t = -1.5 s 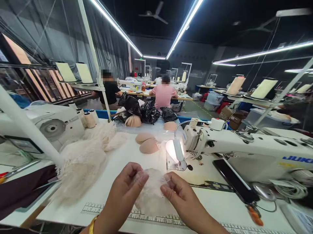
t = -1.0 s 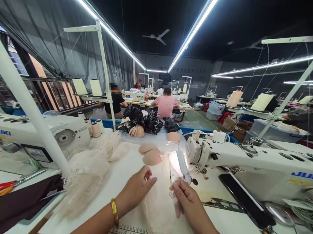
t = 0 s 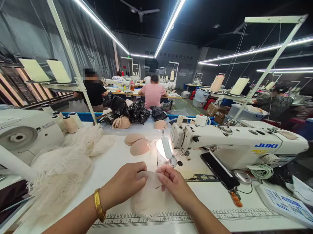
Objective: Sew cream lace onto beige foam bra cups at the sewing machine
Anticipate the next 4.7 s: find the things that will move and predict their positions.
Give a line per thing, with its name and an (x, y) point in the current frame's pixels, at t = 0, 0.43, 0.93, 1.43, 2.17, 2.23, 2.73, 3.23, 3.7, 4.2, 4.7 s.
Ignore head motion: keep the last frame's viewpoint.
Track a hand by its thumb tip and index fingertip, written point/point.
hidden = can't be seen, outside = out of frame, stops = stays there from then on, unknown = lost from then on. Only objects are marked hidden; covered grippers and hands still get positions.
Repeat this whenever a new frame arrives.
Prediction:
cream lace piece: (149, 197) (153, 173) (151, 160) (150, 158) (158, 163) (158, 163) (159, 159) (158, 156) (152, 149) (145, 170) (148, 199)
beige foam bra cup: (148, 185) (152, 165) (156, 162) (158, 160) (161, 159) (161, 158) (161, 155) (160, 151) (155, 147) (146, 170) (148, 199)
left hand: (142, 179)/(143, 180) (145, 167)/(146, 169) (154, 173)/(159, 178) (157, 170)/(161, 175) (166, 165)/(166, 168) (166, 164)/(166, 167) (166, 160)/(166, 165) unknown
right hand: (158, 172)/(156, 175) (169, 172)/(163, 172) (175, 170)/(168, 173) (178, 171)/(169, 172) (177, 169)/(170, 169) (177, 169)/(170, 168) (177, 168)/(171, 170) (176, 168)/(170, 168) (176, 167)/(171, 168) (160, 174)/(160, 165) (163, 204)/(162, 187)

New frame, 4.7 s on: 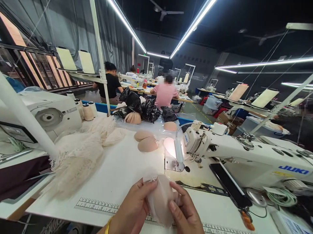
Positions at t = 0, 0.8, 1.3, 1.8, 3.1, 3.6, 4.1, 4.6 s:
cream lace piece: (157, 197) (163, 194) (180, 200) (180, 193) (176, 187) (177, 184) (178, 175) (179, 175)
beige foam bra cup: (161, 197) (167, 194) (179, 197) (178, 181) (176, 173) (177, 170) (176, 166) (177, 166)
left hand: (158, 177)/(159, 175) (162, 174)/(163, 175) (170, 208)/(175, 218) (166, 185)/(171, 191) unknown
right hand: (172, 205)/(170, 189) (176, 194)/(176, 180) (181, 188)/(175, 184) unknown

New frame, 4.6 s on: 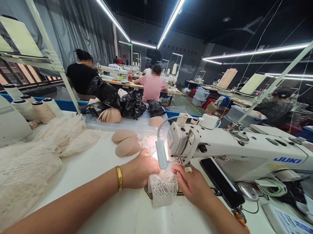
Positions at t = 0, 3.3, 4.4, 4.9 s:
cream lace piece: (163, 184) (157, 168) (151, 153) (147, 145)
beige foam bra cup: (161, 172) (157, 170) (153, 155) (148, 143)
left hand: (149, 176)/(156, 180) (149, 170)/(156, 173) (154, 169)/(156, 174) (140, 157)/(144, 160)
right hand: (180, 172)/(173, 171) (178, 171)/(175, 175) (173, 175)/(166, 174) (174, 175)/(167, 171)

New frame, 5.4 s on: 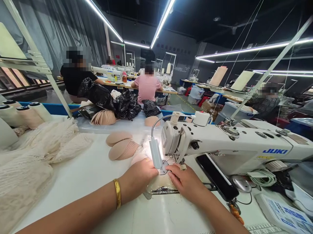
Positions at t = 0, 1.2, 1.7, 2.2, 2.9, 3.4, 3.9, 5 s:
cream lace piece: (152, 170) (147, 161) (138, 186) outside hidden hidden hidden hidden
beige foam bra cup: (152, 166) (148, 159) (137, 186) outside hidden hidden hidden hidden
left hand: (149, 177)/(154, 181) (159, 179)/(155, 181) outside unknown
right hand: (172, 172)/(166, 173) (172, 180)/(165, 176) unknown

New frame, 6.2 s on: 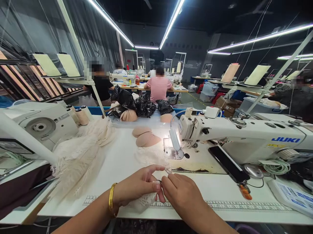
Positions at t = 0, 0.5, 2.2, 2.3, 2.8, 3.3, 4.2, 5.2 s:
cream lace piece: (147, 182) (151, 156) (159, 176) (159, 177) (161, 186) (160, 200) (168, 167) (170, 166)
beige foam bra cup: (141, 131) (141, 131) hidden (129, 134) (143, 162) (153, 196) (166, 166) (167, 166)
small stack of beige foam cups: (141, 133) (141, 133) hidden (126, 137) stops
black thread snips: (160, 182) (190, 170) (209, 162) stops
left hand: (167, 188)/(169, 170) (135, 152)/(137, 143) unknown
right hand: (165, 182)/(165, 192) (195, 168)/(192, 163) (168, 165)/(169, 174) (167, 166)/(168, 176) (178, 157)/(172, 165) (174, 182)/(168, 179) (180, 161)/(173, 163) (181, 162)/(174, 161)

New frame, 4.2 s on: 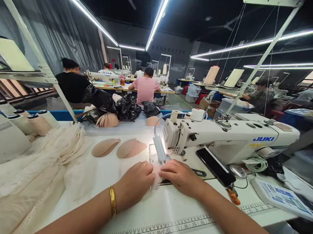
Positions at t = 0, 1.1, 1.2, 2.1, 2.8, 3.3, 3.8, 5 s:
cream lace piece: (154, 182) (156, 181) (157, 179) (153, 167) (148, 162) (136, 199) (144, 217) (148, 214)
beige foam bra cup: (153, 179) (155, 178) (156, 177) (152, 162) (148, 159) (141, 194) (147, 218) (154, 212)
left hand: (146, 178)/(147, 184) (156, 175)/(156, 180) unknown
right hand: (168, 173)/(160, 176) (169, 174)/(161, 173) (169, 173)/(162, 173) (171, 169)/(167, 172) (172, 166)/(169, 164) (153, 190)/(151, 180) unknown

